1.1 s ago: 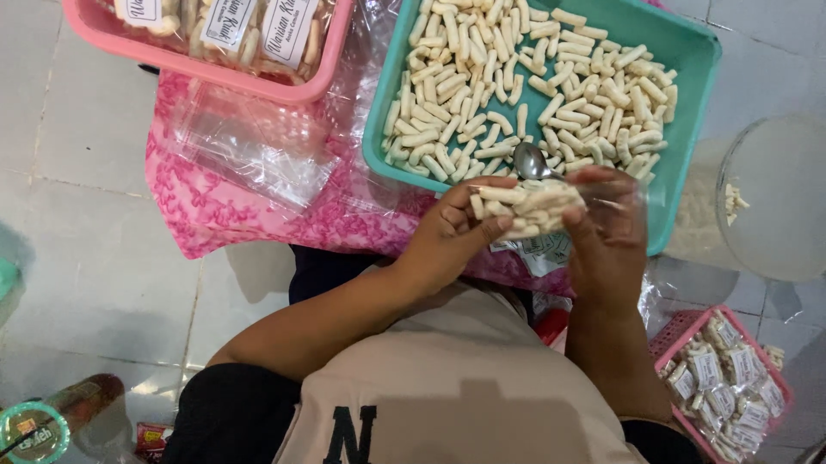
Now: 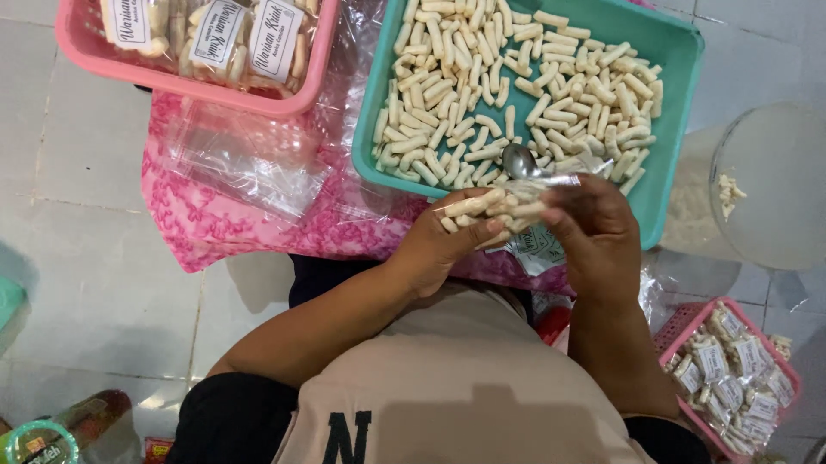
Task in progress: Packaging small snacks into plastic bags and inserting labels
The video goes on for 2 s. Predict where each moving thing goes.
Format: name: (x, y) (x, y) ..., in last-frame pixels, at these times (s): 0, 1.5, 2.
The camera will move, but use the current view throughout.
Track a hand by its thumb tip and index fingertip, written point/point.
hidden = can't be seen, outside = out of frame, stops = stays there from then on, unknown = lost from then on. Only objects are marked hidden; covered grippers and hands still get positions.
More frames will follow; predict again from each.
clear plastic bag of snack sticks: (501, 209) (476, 166) (482, 166)
left hand: (501, 223)/(500, 194) (477, 189)/(467, 146) (480, 187)/(472, 147)
right hand: (544, 211)/(562, 185) (634, 312)/(628, 337) (535, 254)/(542, 230)

